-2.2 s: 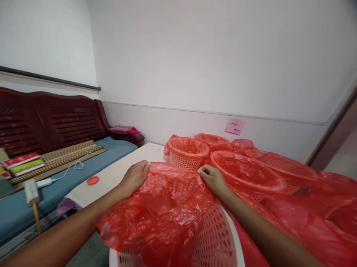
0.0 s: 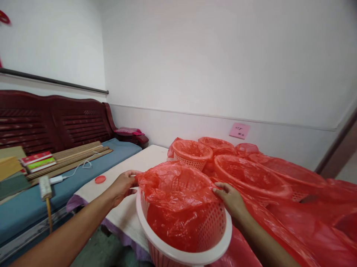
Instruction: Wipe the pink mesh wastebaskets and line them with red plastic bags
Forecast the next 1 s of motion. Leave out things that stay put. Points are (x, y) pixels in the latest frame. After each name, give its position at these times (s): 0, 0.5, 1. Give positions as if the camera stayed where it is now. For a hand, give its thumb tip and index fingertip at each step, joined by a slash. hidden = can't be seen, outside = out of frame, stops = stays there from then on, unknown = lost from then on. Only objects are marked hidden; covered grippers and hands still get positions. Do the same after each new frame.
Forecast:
red plastic bag: (177, 199) (179, 193) (175, 182)
pink mesh wastebasket: (183, 224) (180, 220) (174, 206)
left hand: (145, 179)/(144, 175) (143, 177)/(145, 177) (140, 188)/(144, 186)
right hand: (213, 187)/(214, 185) (212, 187)/(214, 183) (205, 180)/(208, 177)

